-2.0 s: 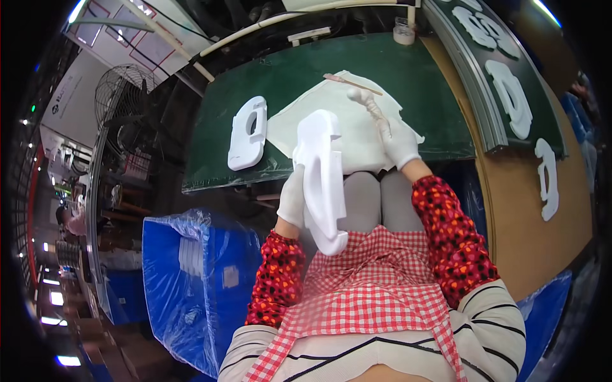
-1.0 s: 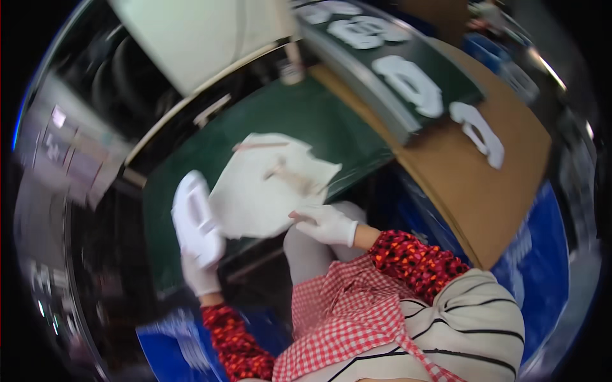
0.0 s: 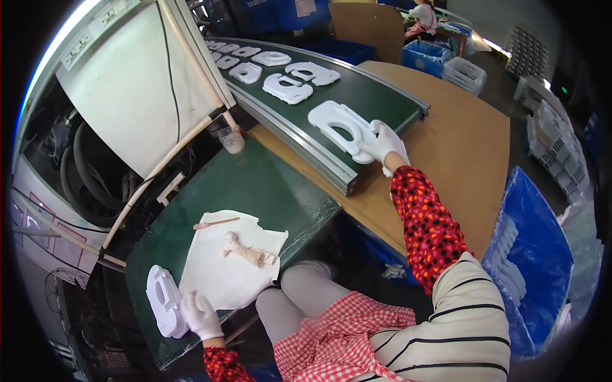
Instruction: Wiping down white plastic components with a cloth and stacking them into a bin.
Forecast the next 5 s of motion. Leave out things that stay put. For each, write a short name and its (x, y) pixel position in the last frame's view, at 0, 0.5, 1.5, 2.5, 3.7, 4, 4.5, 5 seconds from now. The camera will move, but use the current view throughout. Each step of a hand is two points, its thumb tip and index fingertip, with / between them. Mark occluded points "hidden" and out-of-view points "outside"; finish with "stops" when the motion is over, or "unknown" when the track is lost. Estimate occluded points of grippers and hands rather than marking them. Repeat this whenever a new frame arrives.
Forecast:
narrow white plastic handle cover: (383, 153) (305, 166) (218, 363) (215, 340) (226, 335) (215, 334) hidden hidden
white plastic handle component: (342, 130) (294, 157) (239, 335) (235, 323) (244, 319) (235, 320) (290, 333) (284, 325)
left hand: (199, 299)/(193, 293) (242, 279)/(248, 269) (243, 326)/(246, 310) (253, 326)/(240, 310) (262, 322)/(249, 311) (268, 327)/(249, 312) (304, 336)/(291, 322) (289, 323)/(276, 324)
right hand: (363, 145)/(380, 127) (324, 169)/(324, 127) (294, 335)/(268, 321) (304, 346)/(272, 315) (308, 347)/(274, 322) (302, 346)/(280, 330) (276, 273)/(292, 266) (273, 266)/(285, 262)

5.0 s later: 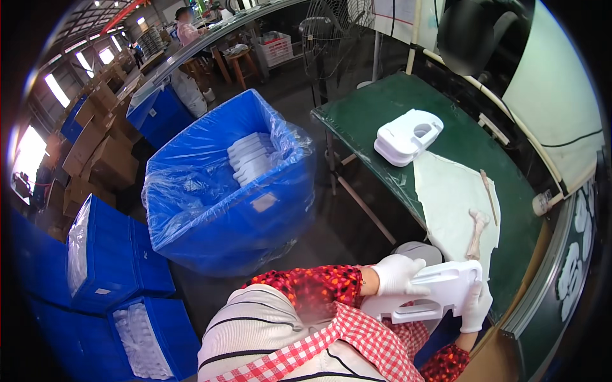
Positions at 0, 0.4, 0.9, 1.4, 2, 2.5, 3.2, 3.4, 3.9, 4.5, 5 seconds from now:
cloth-wrapped mallet: (475, 234) (475, 234) (480, 231) (517, 215) (471, 226) (466, 240) (499, 302) (483, 279) (509, 300) (467, 257) (474, 242)
white plastic handle component: (427, 291) (421, 283) (440, 196) (433, 197) (432, 196) (439, 200) (446, 205) (445, 213) (441, 233) (437, 246) (431, 256)
left hand: (425, 294)/(414, 273) (415, 284)/(415, 263) (447, 188)/(435, 184) (443, 188)/(431, 184) (446, 191)/(435, 182) (450, 195)/(445, 180) (448, 192)/(450, 204) (451, 202)/(455, 216) (444, 214)/(448, 231) (440, 226)/(446, 240) (441, 235)/(449, 236)
right hand: (478, 278)/(473, 284) (476, 271)/(468, 275) (465, 237)/(477, 238) (513, 216)/(505, 214) (476, 224)/(461, 230) (462, 248)/(449, 247) (481, 294)/(468, 292) (478, 291)/(462, 286) (499, 302)/(483, 292) (483, 250)/(479, 250) (482, 273)/(476, 260)

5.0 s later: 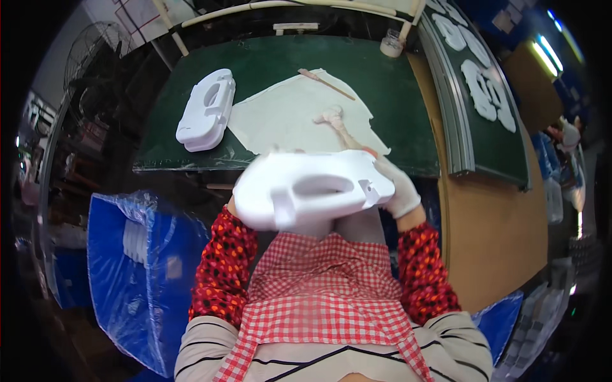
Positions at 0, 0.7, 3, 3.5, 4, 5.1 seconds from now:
white plastic handle component: (312, 188) (326, 163) (408, 114) stops
left hand: (296, 169)/(309, 160) (314, 149)/(326, 143) (335, 189)/(333, 183) (330, 185)/(330, 187) (344, 191)/(346, 185) (342, 188)/(339, 188)
right hand: (376, 158)/(359, 151) (362, 197)/(353, 199) unknown

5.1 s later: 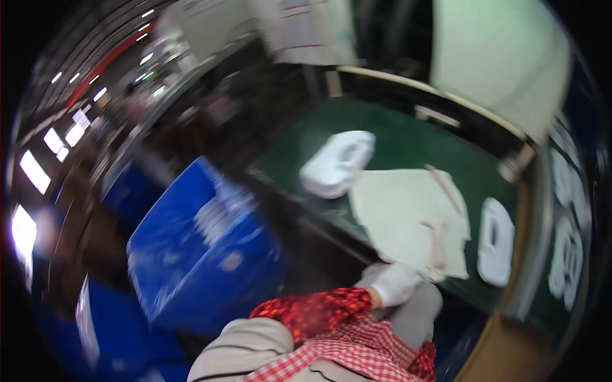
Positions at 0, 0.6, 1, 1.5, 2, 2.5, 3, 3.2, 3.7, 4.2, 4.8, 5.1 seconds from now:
right hand: (414, 311)/(411, 309) (423, 315)/(419, 313) (435, 315)/(430, 312) (439, 316)/(433, 314) (442, 317)/(436, 314) (440, 316)/(433, 314) (438, 317)/(430, 314) (437, 317)/(430, 314) (437, 320)/(430, 316) (437, 320)/(430, 316) (434, 318)/(427, 314) (432, 319)/(424, 315)

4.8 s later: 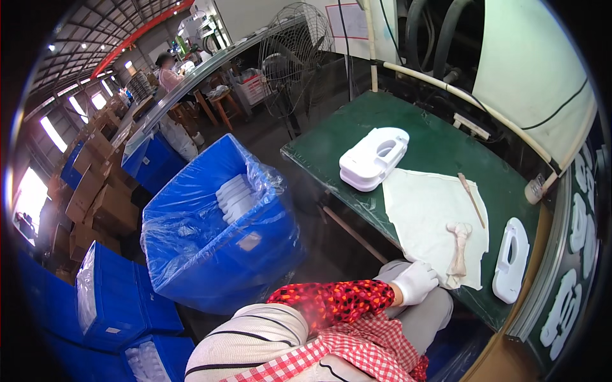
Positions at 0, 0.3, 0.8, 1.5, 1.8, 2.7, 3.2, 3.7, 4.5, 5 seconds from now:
right hand: (436, 328)/(430, 322) (433, 329)/(427, 323) (435, 327)/(428, 322) (439, 325)/(434, 319) (434, 323)/(428, 318) (427, 327)/(425, 323) (423, 329)/(423, 324) (455, 264)/(446, 261) (423, 326)/(417, 320) (428, 331)/(425, 330)

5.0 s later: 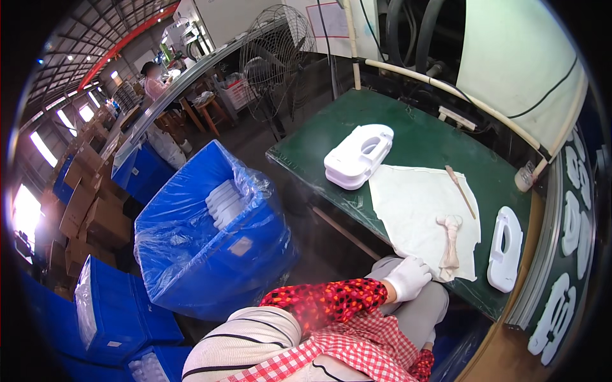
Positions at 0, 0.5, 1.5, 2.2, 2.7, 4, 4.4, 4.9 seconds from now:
left hand: (422, 284)/(422, 281) (416, 282)/(416, 279) (417, 283)/(419, 279) (416, 283)/(418, 279) (417, 282)/(419, 279) (410, 274)/(410, 272) (417, 285)/(417, 284) (417, 285)/(416, 286)
right hand: (424, 323)/(421, 322) (417, 322)/(414, 323) (412, 319)/(408, 319) (406, 316)/(401, 316) (402, 311)/(396, 311) (407, 323)/(404, 322) (490, 346)/(493, 346) (507, 342)/(511, 354)

